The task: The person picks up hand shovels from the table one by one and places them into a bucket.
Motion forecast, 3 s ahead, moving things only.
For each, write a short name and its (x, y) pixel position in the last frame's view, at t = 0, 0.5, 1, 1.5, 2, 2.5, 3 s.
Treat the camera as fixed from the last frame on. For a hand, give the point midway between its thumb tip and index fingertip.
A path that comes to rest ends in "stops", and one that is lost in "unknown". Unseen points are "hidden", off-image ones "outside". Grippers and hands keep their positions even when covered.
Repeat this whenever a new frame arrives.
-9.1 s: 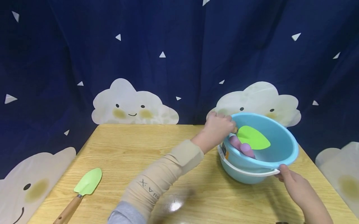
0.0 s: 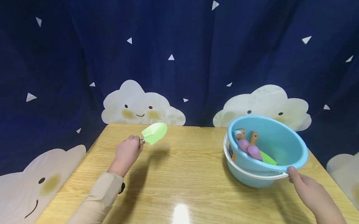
pale green hand shovel with wooden handle: (145, 139) (159, 134) (176, 130) (188, 128) (197, 125) (215, 123) hidden
left hand: (143, 145) (156, 138) (171, 134) (183, 132) (191, 129) (209, 126) unknown

